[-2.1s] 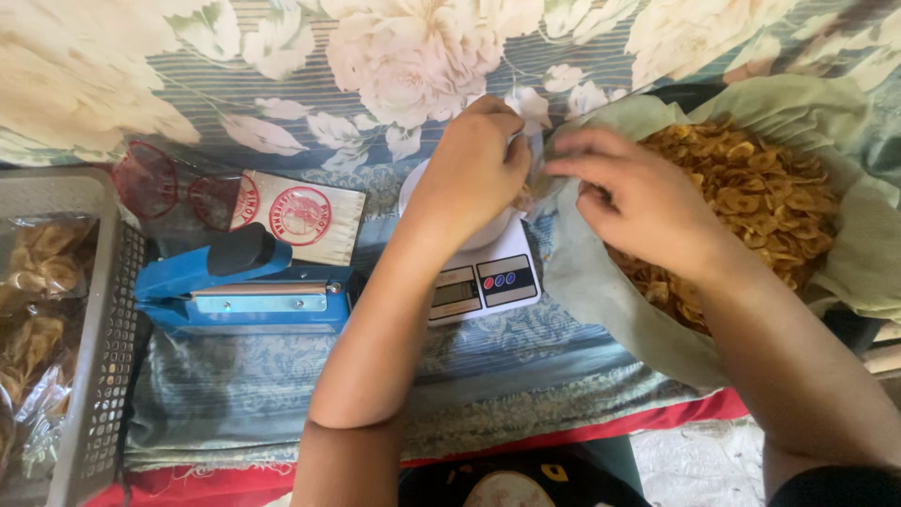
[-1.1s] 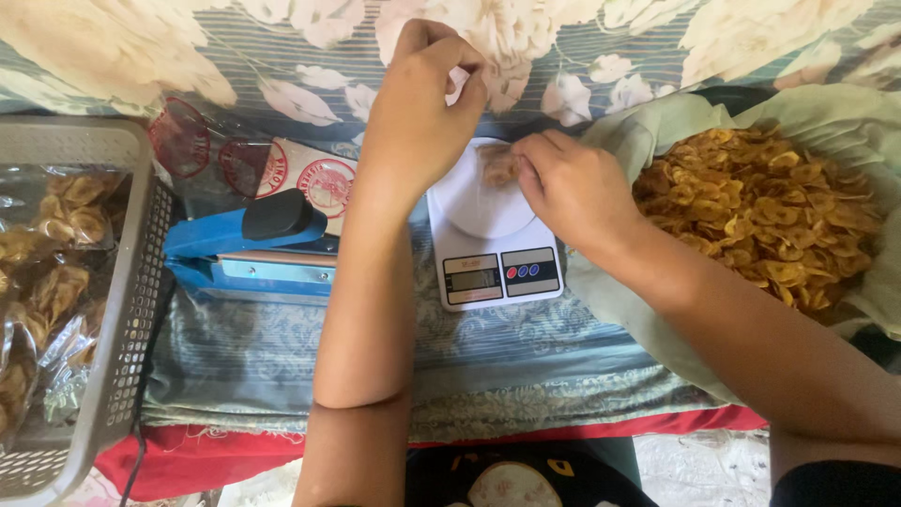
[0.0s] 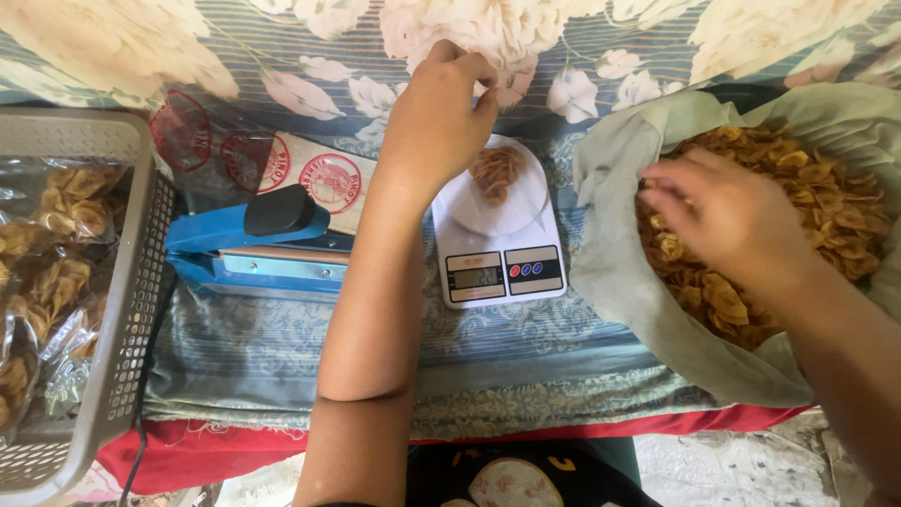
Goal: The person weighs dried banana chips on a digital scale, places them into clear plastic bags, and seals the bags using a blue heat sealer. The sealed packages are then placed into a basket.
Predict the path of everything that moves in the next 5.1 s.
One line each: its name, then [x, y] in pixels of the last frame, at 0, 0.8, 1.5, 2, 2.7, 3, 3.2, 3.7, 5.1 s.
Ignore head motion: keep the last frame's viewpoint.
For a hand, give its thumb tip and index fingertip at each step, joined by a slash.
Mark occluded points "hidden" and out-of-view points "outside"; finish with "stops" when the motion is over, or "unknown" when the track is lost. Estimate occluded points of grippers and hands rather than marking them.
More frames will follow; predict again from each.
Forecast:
clear bag of banana chips: [494, 170] [506, 169] [516, 167] [515, 167] [515, 167] [514, 168] [510, 156] [504, 196] [541, 175]
banana chip: hidden hidden hidden hidden [654, 180] [548, 140] hidden hidden hidden
left hand: [494, 94]/[490, 84] [535, 198]/[539, 153] [513, 118]/[513, 112] [515, 107]/[517, 102] [513, 100]/[516, 96] [514, 101]/[516, 98] [511, 100]/[515, 94] [522, 162]/[510, 148] [503, 71]/[514, 82]
right hand: [649, 204]/[652, 177] [709, 204]/[690, 191] [652, 171]/[646, 147] [571, 135]/[568, 111] [666, 180]/[662, 167] [578, 150]/[579, 133] [537, 141]/[532, 116] [596, 157]/[594, 144] [573, 143]/[577, 134]

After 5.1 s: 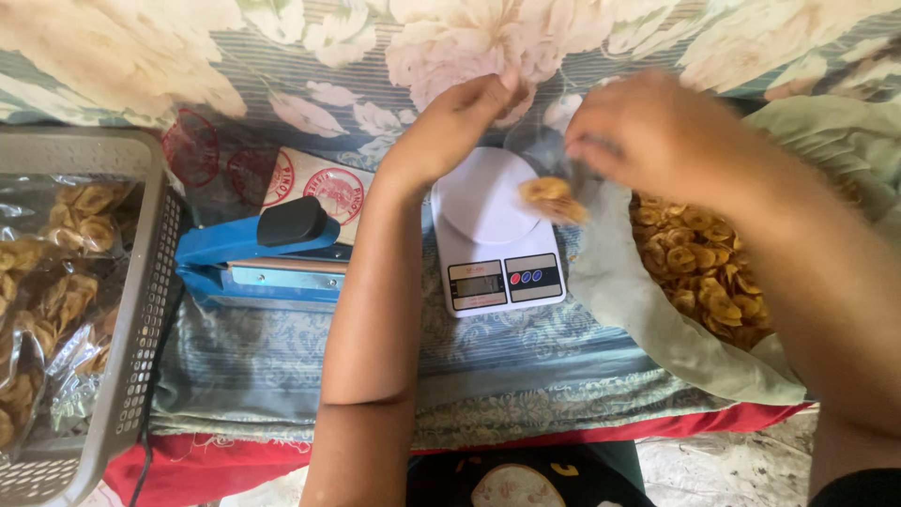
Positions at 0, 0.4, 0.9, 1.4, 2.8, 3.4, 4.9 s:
clear bag of banana chips: [549, 187] [575, 109] [557, 77] [566, 80] [568, 71] [537, 120] [543, 200]
left hand: [512, 88]/[521, 98] [556, 136]/[575, 60] [539, 52]/[554, 47] [538, 51]/[555, 50] [519, 58]/[525, 48] [524, 82]/[530, 79] [549, 214]/[544, 174]
right hand: [579, 157]/[584, 148] [668, 51]/[655, 40] [618, 65]/[632, 7] [612, 62]/[612, 44] [649, 4]/outside [588, 81]/[577, 78] [668, 210]/[667, 190]

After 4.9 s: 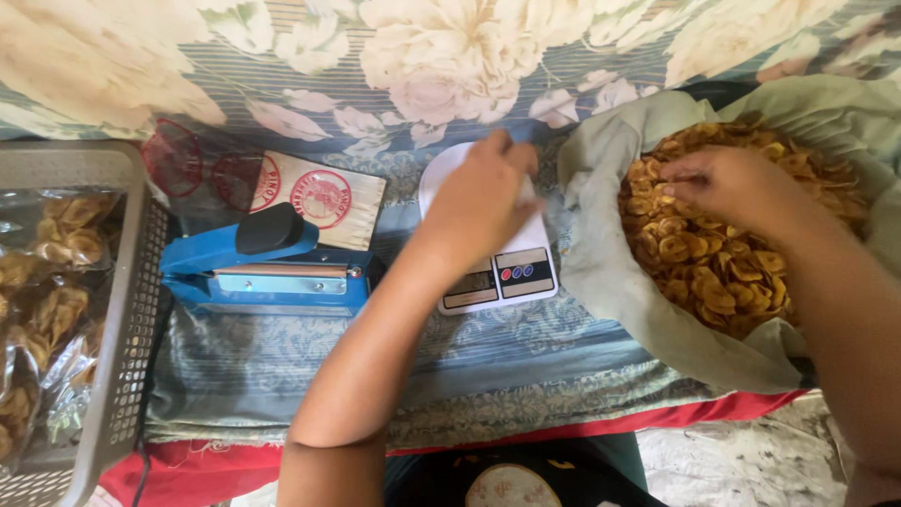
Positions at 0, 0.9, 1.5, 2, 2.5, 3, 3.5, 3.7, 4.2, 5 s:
clear bag of banana chips: [527, 194] [499, 173] [509, 201] [492, 181] [484, 184] [532, 177] [542, 116] [548, 98] [519, 107] [482, 113]
left hand: [534, 208]/[526, 167] [501, 148]/[500, 136] [509, 222]/[507, 192] [491, 189]/[472, 176] [457, 178]/[474, 156] [480, 158]/[535, 86] [537, 138]/[544, 82] [512, 108]/[517, 65] [472, 82]/[493, 71] [424, 137]/[400, 104]
right hand: [662, 194]/[662, 172] [524, 191]/[510, 168] [589, 176]/[578, 159] [600, 166]/[584, 141] [537, 238]/[525, 215] [621, 117]/[601, 102] [579, 82]/[566, 68] [587, 74]/[568, 69] [564, 81]/[548, 72] [491, 60]/[470, 58]

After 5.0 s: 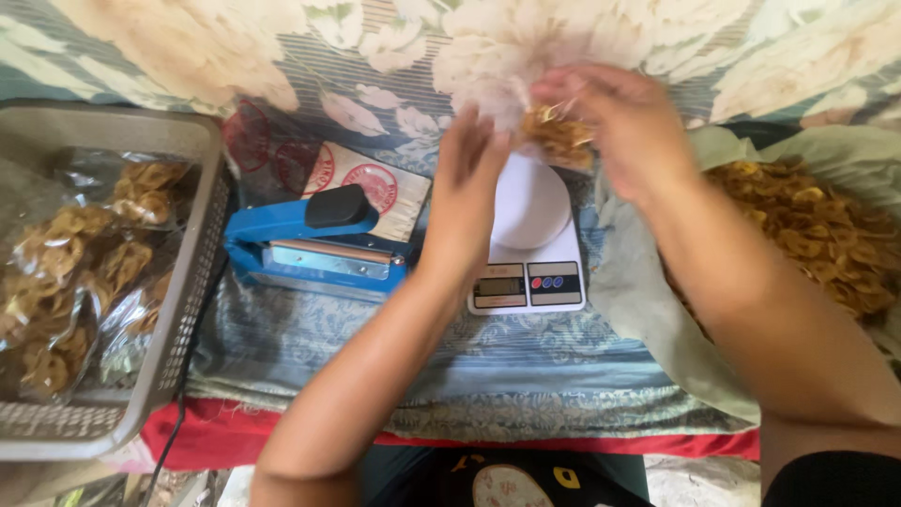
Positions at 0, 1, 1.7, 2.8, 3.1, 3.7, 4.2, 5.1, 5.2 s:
clear bag of banana chips: [556, 127] [297, 264] [296, 272] [315, 208] [313, 207] stops
left hand: [501, 140]/[480, 110] [298, 278]/[265, 256] [337, 284]/[296, 260] [346, 283]/[281, 254] [342, 284]/[273, 254] [294, 294]/[255, 281] [288, 299]/[257, 284] [317, 282]/[293, 264] [316, 282]/[288, 263]
right hand: [574, 79]/[554, 76] [357, 268]/[311, 255] [339, 274]/[292, 237] [365, 257]/[335, 227] [365, 259]/[333, 231] [371, 258]/[332, 230] [373, 257]/[334, 229] [368, 260]/[329, 229] [362, 259]/[322, 228]

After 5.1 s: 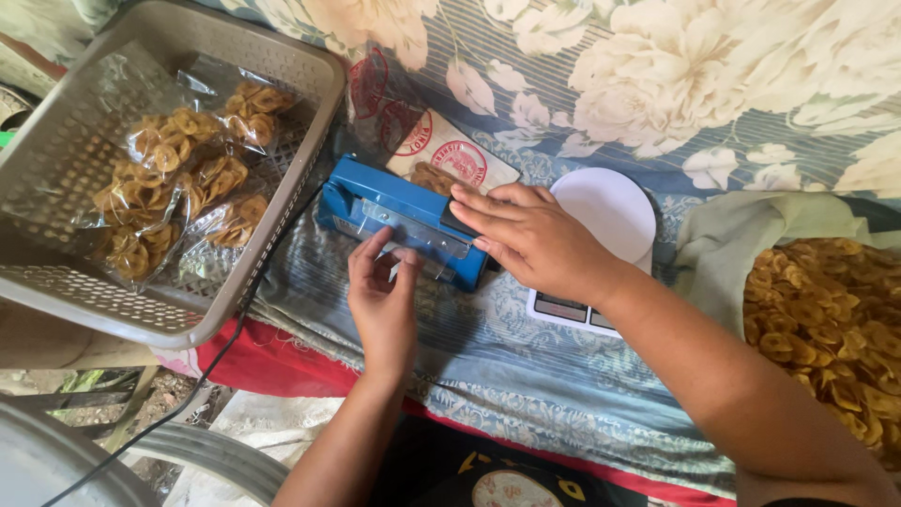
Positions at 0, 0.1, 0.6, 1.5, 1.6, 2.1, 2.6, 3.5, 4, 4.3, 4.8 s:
clear bag of banana chips: [432, 180] [429, 180] [408, 240] [422, 179] [421, 178] [422, 179] [421, 181] [419, 179] [427, 181] [429, 234] [611, 258]
blue heat sealer: [404, 218] [403, 218] [400, 218] [399, 216] [400, 216] [396, 216] [395, 217] [396, 217] [403, 219] [404, 221] [423, 211]
left hand: [413, 254]/[392, 229] [413, 254]/[389, 227] [416, 243]/[389, 219] [414, 248]/[365, 221] [400, 247]/[350, 224] [391, 238]/[413, 245] [394, 238]/[413, 250] [399, 237]/[411, 254] [409, 241]/[422, 253] [414, 238]/[425, 250] [625, 223]/[625, 238]
right hand: [478, 247]/[451, 206] [476, 245]/[447, 203] [455, 214]/[422, 183] [470, 242]/[440, 208] [468, 241]/[440, 206] [465, 237]/[441, 203] [466, 238]/[439, 204] [464, 236]/[438, 206] [482, 240]/[445, 207] [476, 211]/[440, 179] [584, 270]/[588, 231]

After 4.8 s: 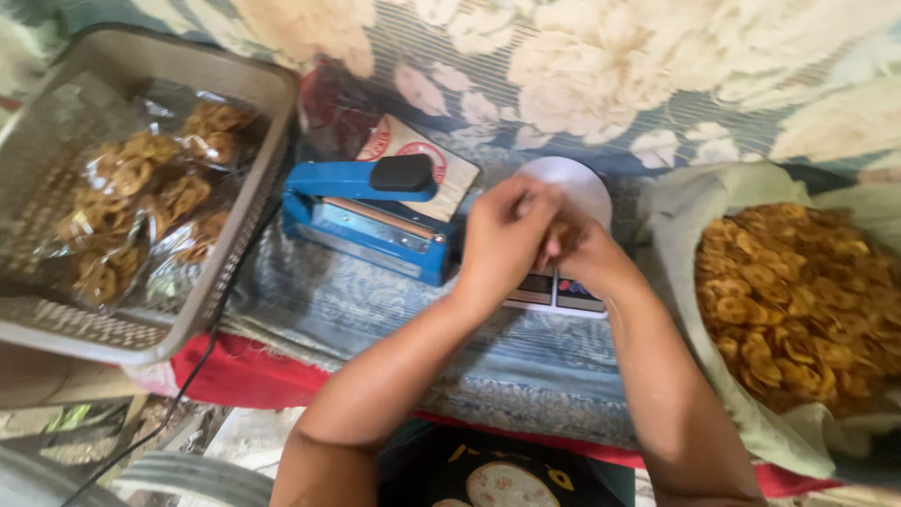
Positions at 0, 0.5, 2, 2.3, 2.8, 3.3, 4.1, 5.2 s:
clear bag of banana chips: [555, 232] [583, 185] [156, 113] [169, 130] [200, 167] stops
empty clear plastic bag: hidden hidden hidden hidden hidden hidden [601, 129] [525, 117]
left hand: [554, 196]/[558, 209] [578, 159]/[588, 129] [60, 54]/[75, 60] [252, 92]/[240, 70] [533, 193]/[534, 172] [586, 137]/[584, 126] [560, 120]/[563, 119] [538, 60]/[525, 60]
right hand: [537, 249]/[538, 212] [595, 171]/[580, 157] [523, 204]/[516, 191] [486, 200]/[466, 176] [472, 207]/[474, 196] [463, 194]/[460, 173] [650, 115]/[648, 103] [554, 129]/[564, 105]

